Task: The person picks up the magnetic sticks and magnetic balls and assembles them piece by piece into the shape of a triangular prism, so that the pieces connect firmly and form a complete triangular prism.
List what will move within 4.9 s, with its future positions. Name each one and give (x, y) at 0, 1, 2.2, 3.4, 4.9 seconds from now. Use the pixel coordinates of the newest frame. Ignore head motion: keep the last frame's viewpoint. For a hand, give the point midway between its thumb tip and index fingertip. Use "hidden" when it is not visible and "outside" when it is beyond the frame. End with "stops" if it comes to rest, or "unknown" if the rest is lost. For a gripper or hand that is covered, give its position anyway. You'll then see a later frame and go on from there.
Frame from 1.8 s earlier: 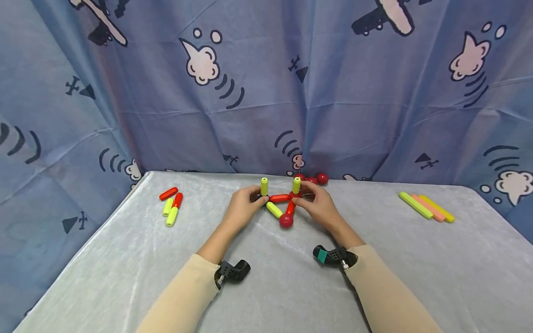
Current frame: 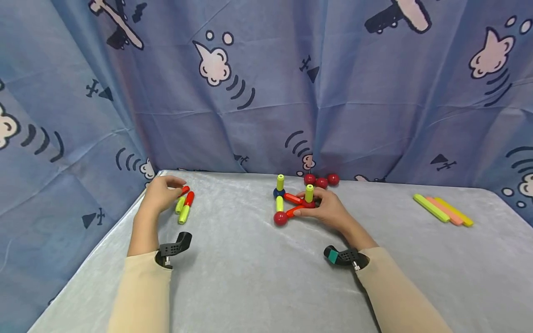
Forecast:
short neon yellow magnetic stick: (180, 204) (185, 179) (279, 201) (273, 217) (274, 216)
left hand: (193, 187) (199, 177) (292, 206) (285, 196) (285, 197)
right hand: (305, 204) (304, 204) (303, 204) (299, 213) (338, 170)

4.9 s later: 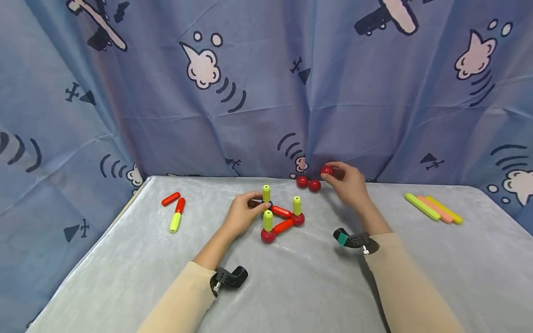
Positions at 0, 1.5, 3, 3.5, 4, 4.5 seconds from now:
red magnetic ball: (326, 172) (295, 190) stops
red magnetic ball: (314, 185) (314, 188) (265, 181) stops
red magnetic ball: (302, 181) (302, 181) (300, 177) (300, 182) (275, 177) (266, 206)
right hand: (331, 172) (318, 188) (304, 176) (305, 181) (280, 179) (271, 208)

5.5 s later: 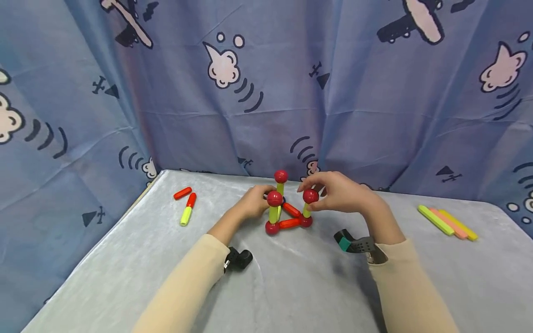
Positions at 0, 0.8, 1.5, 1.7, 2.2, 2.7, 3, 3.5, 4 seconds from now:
short red magnetic stick: (192, 200) (191, 197) (206, 186) (207, 185) (211, 176) (277, 177) (295, 192) (296, 197) (294, 197)
left hand: (287, 196) (208, 198) (220, 185) (220, 185) (225, 176) (289, 177) (308, 194) (307, 199) unknown

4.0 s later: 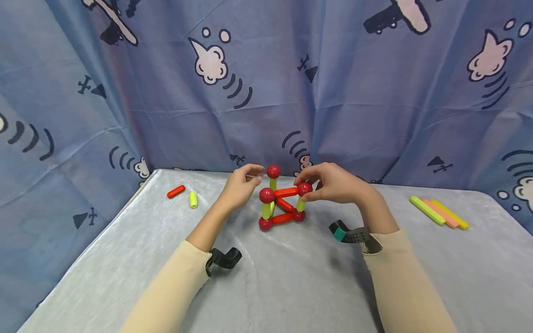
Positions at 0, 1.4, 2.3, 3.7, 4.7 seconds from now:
triangular magnetic stick-and-ball frame: (281, 206) (276, 202) (293, 196) stops
short neon yellow magnetic stick: (266, 210) (285, 210) (312, 198) stops
red magnetic ball: (305, 190) (290, 171) (300, 161) stops
red magnetic ball: (273, 172) (257, 180) (276, 177) (277, 177) hidden
red magnetic ball: (266, 195) (283, 195) (314, 182) stops
short red magnetic stick: (286, 192) (286, 182) (308, 173) stops
short red magnetic stick: (176, 191) (176, 191) (176, 191) (208, 167) (294, 179)
right hand: (307, 194) (306, 196) (313, 180) (320, 185) (319, 185)

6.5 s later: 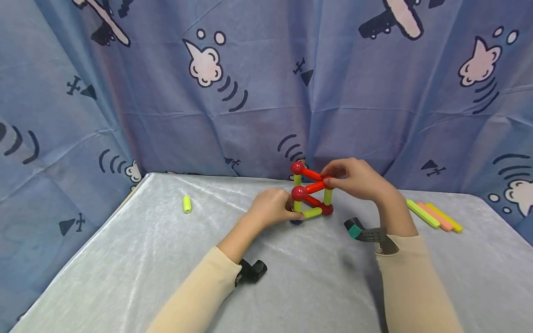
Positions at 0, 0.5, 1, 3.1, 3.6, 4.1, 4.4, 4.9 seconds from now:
short neon yellow magnetic stick: (328, 196) (332, 195) hidden (307, 176) stops
red magnetic ball: (297, 167) (298, 174) (298, 175) (288, 181) (288, 181) (288, 181) (288, 181) hidden
red magnetic ball: (299, 193) (319, 200) (317, 200) (326, 184) stops
red magnetic ball: (329, 182) hidden hidden (306, 163) stops
short red magnetic stick: (312, 175) (313, 176) (312, 176) (299, 170) stops
short red magnetic stick: (315, 188) (325, 191) (325, 189) (315, 173) stops
short neon yellow magnetic stick: (187, 203) (187, 203) (187, 203) (187, 203) (189, 202) (227, 173) (273, 169) (303, 180)
left hand: (306, 217) (322, 223) (302, 203) unknown
right hand: (330, 181) (321, 178) (323, 196) (332, 186) stops

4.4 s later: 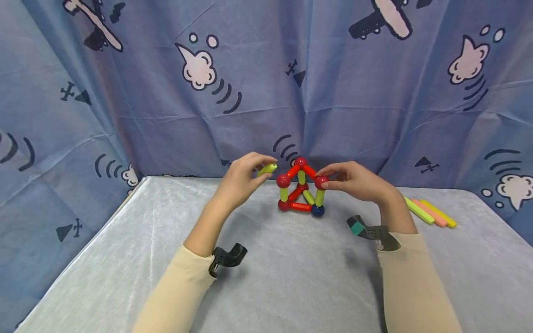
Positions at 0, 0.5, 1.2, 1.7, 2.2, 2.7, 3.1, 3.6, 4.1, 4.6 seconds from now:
red magnetic ball: (283, 181) hidden hidden hidden hidden hidden hidden (285, 182) (294, 187) (293, 187)
short neon yellow magnetic stick: (267, 169) (297, 180) (300, 184) (302, 184) (301, 187) (302, 186) (302, 183) (302, 183) (310, 185) (309, 184)
long neon yellow magnetic stick: (418, 210) (418, 210) (418, 210) (418, 210) (418, 210) (418, 210) (418, 210) (418, 210) (412, 207) (402, 203)
left hand: (282, 170) (313, 181) (311, 185) (313, 185) (312, 186) (309, 186) (312, 184) (298, 195) (309, 187) (308, 187)
right hand: (328, 183) (328, 183) (328, 182) (329, 181) (329, 180) (330, 180) (330, 182) (371, 200) (419, 204) (411, 200)

